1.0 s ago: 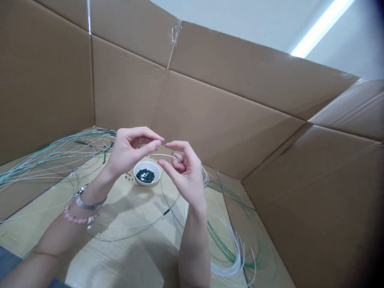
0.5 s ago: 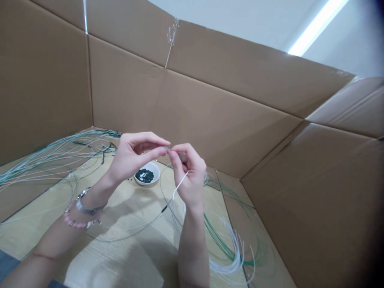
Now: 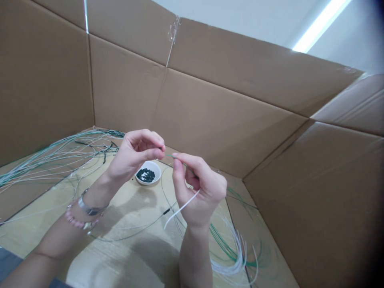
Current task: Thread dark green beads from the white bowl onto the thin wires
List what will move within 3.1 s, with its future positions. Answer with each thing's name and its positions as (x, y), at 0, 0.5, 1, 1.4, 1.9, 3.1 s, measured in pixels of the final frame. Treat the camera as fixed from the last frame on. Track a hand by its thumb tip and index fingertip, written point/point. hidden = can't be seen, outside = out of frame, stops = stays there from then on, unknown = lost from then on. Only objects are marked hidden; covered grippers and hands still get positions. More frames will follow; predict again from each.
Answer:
thin white wire: (191, 200) (190, 209) (187, 211) (187, 212) (188, 215) (188, 221)
left hand: (168, 156)/(162, 146) (170, 165)/(159, 155) (165, 159)/(157, 161) (166, 160)/(156, 162) (170, 164)/(157, 162) (163, 161)/(163, 160)
right hand: (176, 161)/(172, 158) (176, 166)/(170, 164) (173, 167)/(171, 165) (173, 167)/(169, 165) (174, 168)/(170, 167) (177, 167)/(171, 168)

